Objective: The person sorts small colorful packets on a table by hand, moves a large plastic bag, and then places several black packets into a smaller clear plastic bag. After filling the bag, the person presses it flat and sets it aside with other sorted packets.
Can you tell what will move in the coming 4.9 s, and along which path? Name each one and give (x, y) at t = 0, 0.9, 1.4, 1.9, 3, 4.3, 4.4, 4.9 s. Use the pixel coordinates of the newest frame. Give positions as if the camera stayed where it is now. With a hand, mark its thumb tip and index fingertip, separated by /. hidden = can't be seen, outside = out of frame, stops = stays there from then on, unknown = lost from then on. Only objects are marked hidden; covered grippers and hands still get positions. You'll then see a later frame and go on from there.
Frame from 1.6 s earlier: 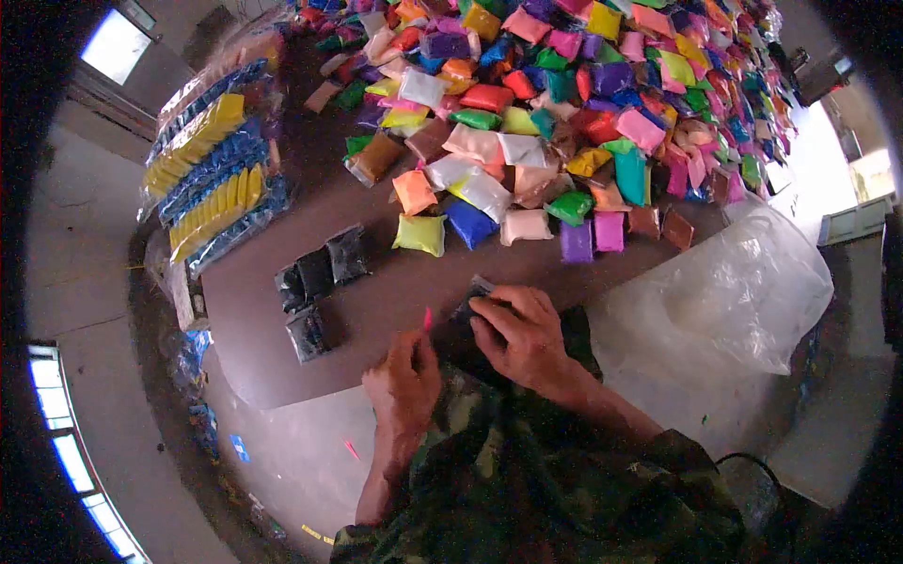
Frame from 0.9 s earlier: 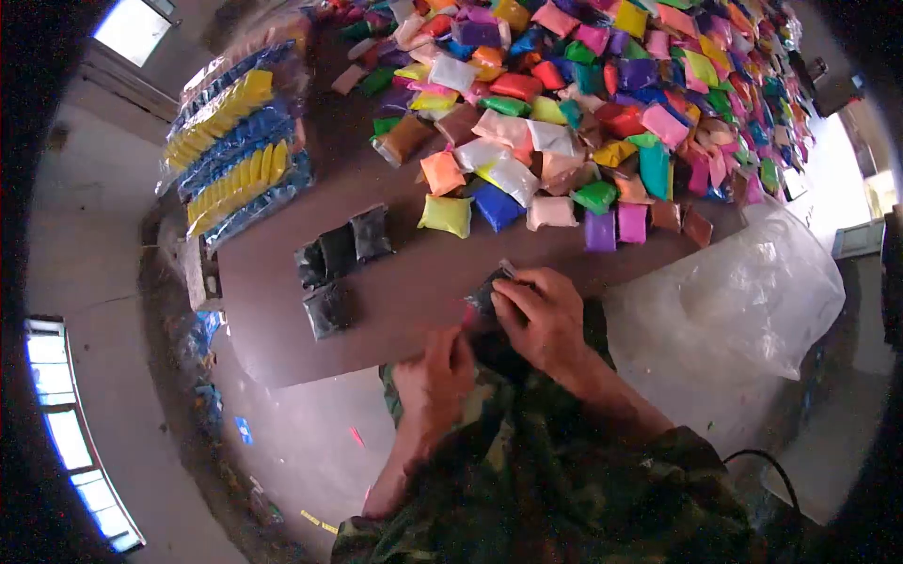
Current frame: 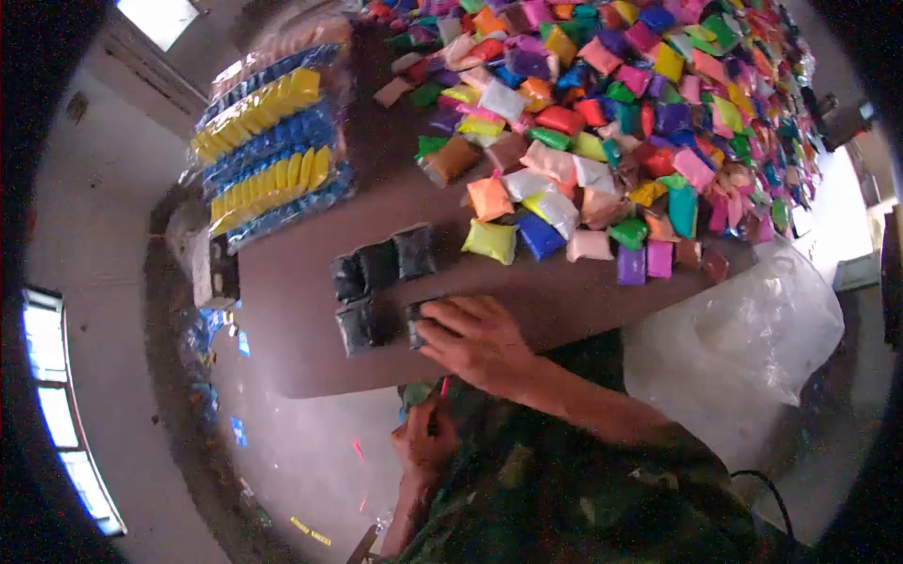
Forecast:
small pink pointed tool: (444, 388) (445, 387) (492, 364) (533, 354) (501, 359) (526, 300) (524, 297) (505, 293)
black packet: (422, 323) (397, 311) stops
left hand: (442, 409)/(436, 401) (450, 404)/(440, 380) (485, 384)/(483, 365) (525, 363)/(528, 358) (491, 376)/(491, 367) (502, 320)/(512, 304) (500, 314)/(510, 298) (493, 308)/(488, 307)
right hand: (431, 350)/(426, 328) (411, 344)/(401, 322) (692, 239)/(696, 233) (706, 220)/(713, 209) (557, 328)/(563, 303) (537, 348)/(529, 332) (538, 350)/(529, 334) (534, 351)/(527, 323)

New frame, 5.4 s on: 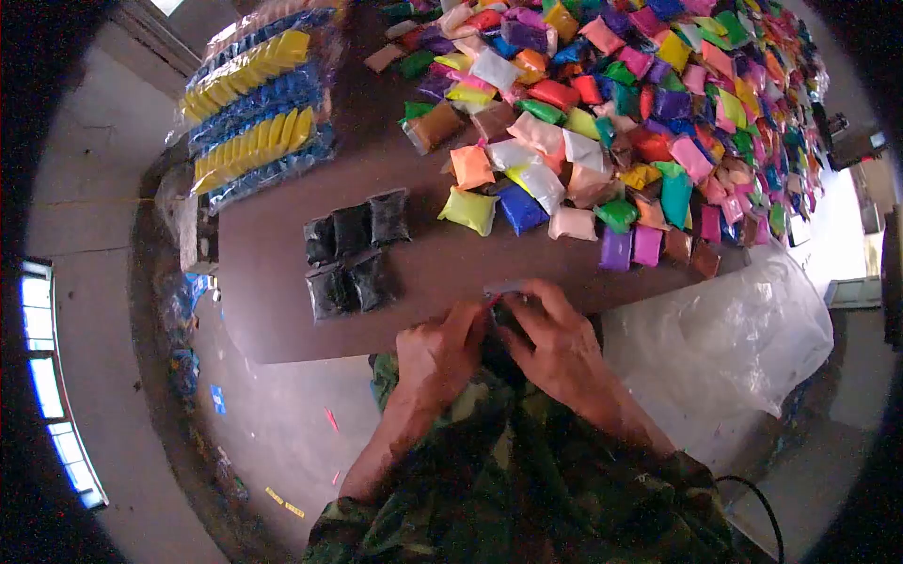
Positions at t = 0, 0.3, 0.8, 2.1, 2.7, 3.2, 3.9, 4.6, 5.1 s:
small pink pointed tool: (490, 299) (467, 290) (455, 299) (438, 324) (289, 320) (253, 285) (262, 283) (315, 275) (311, 286)
black packet: (505, 306) (497, 301) (487, 300) (479, 302) (466, 305) (358, 289) (360, 283) stops
left hand: (473, 319)/(470, 317) (454, 310)/(450, 302) (442, 322)/(444, 309) (431, 344)/(429, 334) (295, 335)/(292, 335) (258, 298)/(256, 299) (264, 299)/(263, 297) (311, 290)/(307, 288) (309, 298)/(307, 294)
right hand: (503, 333)/(511, 303) (501, 324)/(506, 296) (496, 318)/(497, 293) (487, 316)/(501, 293) (468, 332)/(473, 292) (376, 320)/(357, 287) (380, 312)/(356, 276) (385, 313)/(374, 274) (376, 319)/(369, 269)

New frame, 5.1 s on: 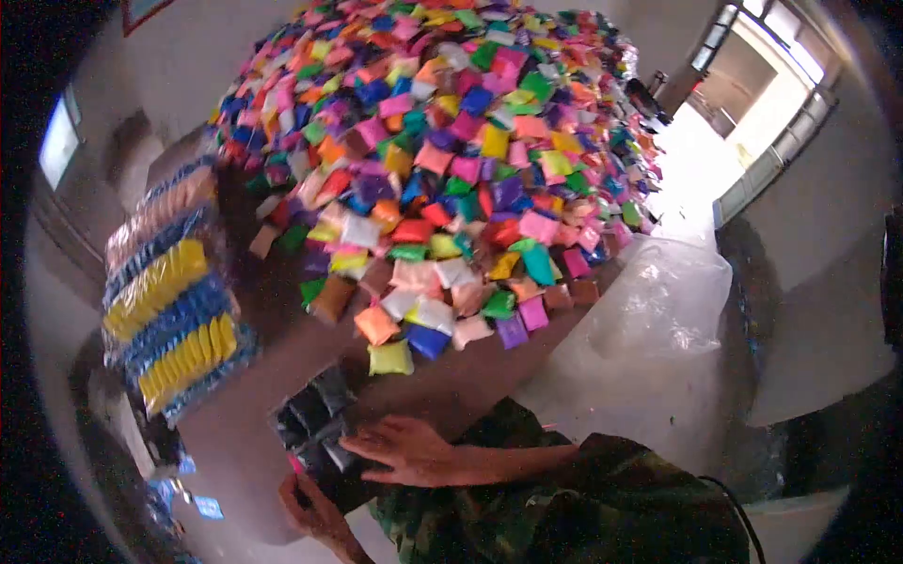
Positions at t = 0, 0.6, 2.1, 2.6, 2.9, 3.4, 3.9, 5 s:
small pink pointed tool: (296, 465) (290, 468) hidden hidden hidden (273, 465) (267, 469) (279, 458)
light pink packet: (538, 227) (538, 227) (538, 227) (538, 227) (537, 224) (503, 126) (498, 109) hidden
left hand: (301, 475)/(295, 472) (301, 474)/(291, 473) (325, 394)/(317, 400) (304, 424)/(298, 430) (287, 451)/(283, 455) (274, 469)/(276, 473) (271, 470)/(270, 475) (285, 459)/(283, 466)
right hand: (365, 469)/(341, 435) (388, 459)/(371, 432) (602, 282)/(608, 270) (565, 260)/(575, 233) (534, 228)/(555, 206) (501, 121)/(501, 111) (497, 101)/(494, 91) (534, 213)/(540, 188)

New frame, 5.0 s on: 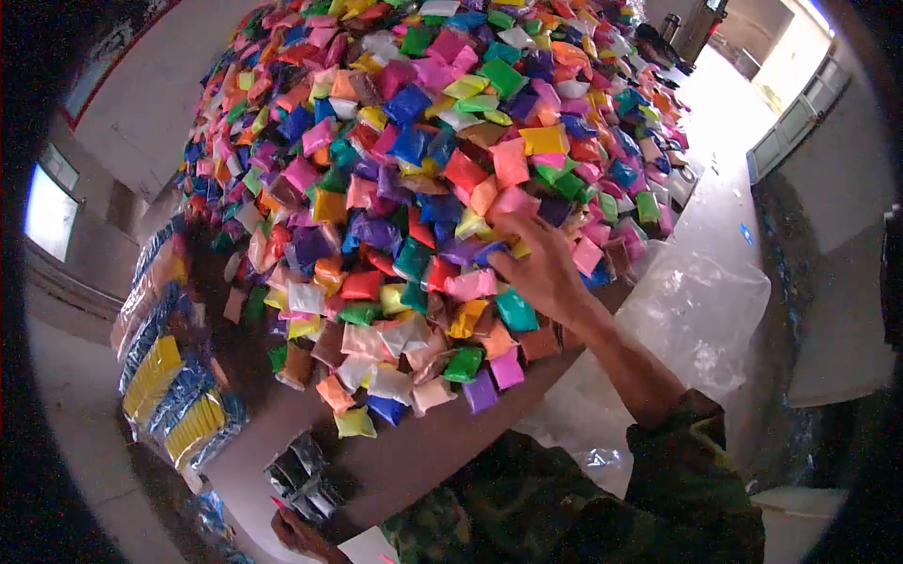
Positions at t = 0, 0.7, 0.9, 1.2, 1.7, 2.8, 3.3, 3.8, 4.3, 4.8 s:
black packet: hidden hidden hidden hidden hidden hidden (565, 181) (582, 226) (573, 269) (426, 421)
right hand: (494, 256)/(501, 219) (594, 283)/(619, 246) (580, 284)/(613, 231) (554, 242)/(587, 192) unknown

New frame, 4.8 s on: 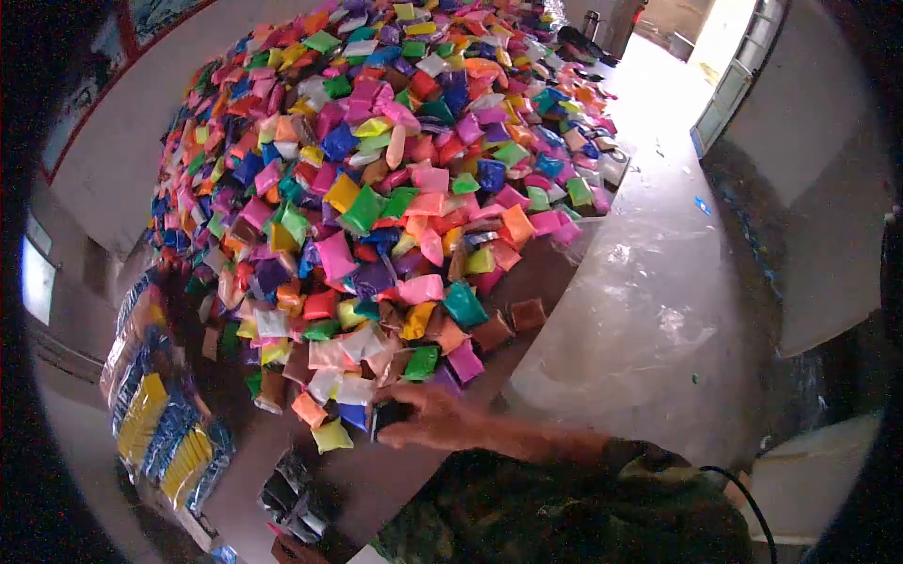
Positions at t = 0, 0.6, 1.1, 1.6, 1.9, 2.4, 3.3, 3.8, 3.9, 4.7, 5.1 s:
small pink pointed tool: (274, 529) (275, 529) (276, 532) (273, 541) (361, 499) (386, 476) (376, 478) (389, 486) (392, 490) (378, 500) (364, 536)
black packet: (391, 417) (386, 479) (393, 479) (400, 480) (398, 479) (402, 474) (399, 480) (401, 475) (399, 474) (400, 474) (365, 491)
left hand: (278, 532)/(280, 536) (281, 536)/(283, 537) (281, 537)/(281, 534) (279, 547)/(284, 545) (358, 515)/(353, 513) (378, 485)/(374, 485) (375, 487)/(372, 490) (381, 499)/(380, 502) (385, 499)/(383, 502) (382, 511)/(378, 513) (369, 548)/(364, 548)
right hand: (386, 435)/(371, 409) (397, 488)/(370, 477) (419, 498)/(390, 487) (428, 489)/(404, 485) (427, 488)/(401, 487) (437, 485)/(405, 484) (433, 487)/(404, 486) (429, 495)/(405, 484) (427, 495)/(405, 485) (414, 497)/(394, 478) (381, 506)/(361, 497)

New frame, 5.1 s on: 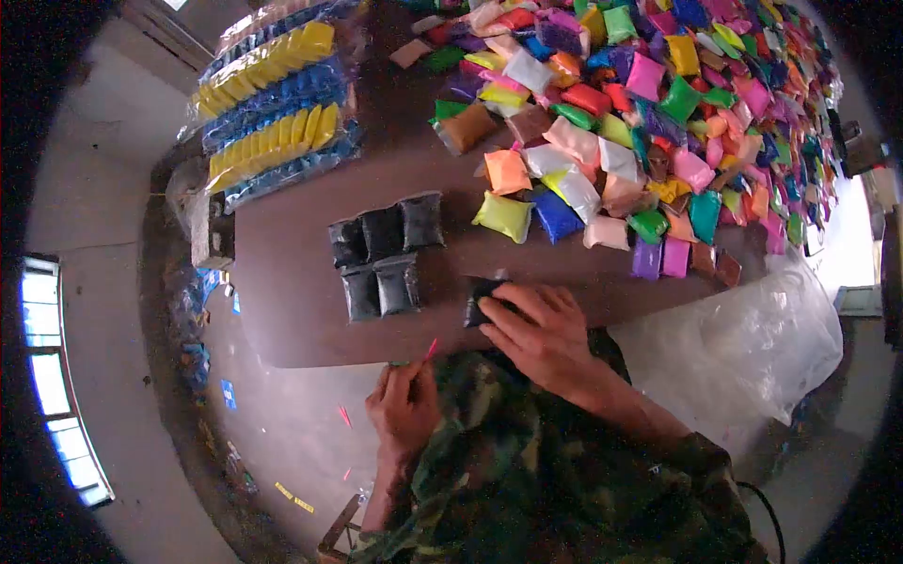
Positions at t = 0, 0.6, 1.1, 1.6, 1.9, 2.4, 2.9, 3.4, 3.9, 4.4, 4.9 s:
small pink pointed tool: (432, 350) (328, 342) (290, 282) (297, 289) (295, 287) (297, 294) (297, 298) (295, 299) (290, 285) (290, 282) (273, 302)
black packet: (484, 300) (432, 275) stops
black packet: hidden hidden hidden hidden hidden hidden outside outside (510, 264) (514, 270) (517, 279)
left hand: (422, 367)/(419, 363) (327, 352)/(323, 354) (289, 296)/(287, 299) (294, 302)/(294, 303) (294, 300)/(293, 304) (296, 302)/(296, 305) (300, 301)/(293, 300) (296, 295)/(292, 296) (289, 298)/(287, 297) (288, 293)/(287, 295) (286, 317)/(286, 316)
right hand: (494, 329)/(490, 303) (450, 304)/(442, 281) (458, 306)/(454, 275) (535, 175)/(536, 149) (588, 111)/(586, 94) (599, 91)/(588, 67) outside outside (532, 254)/(533, 237) (533, 299)/(538, 261) (529, 319)/(526, 284)

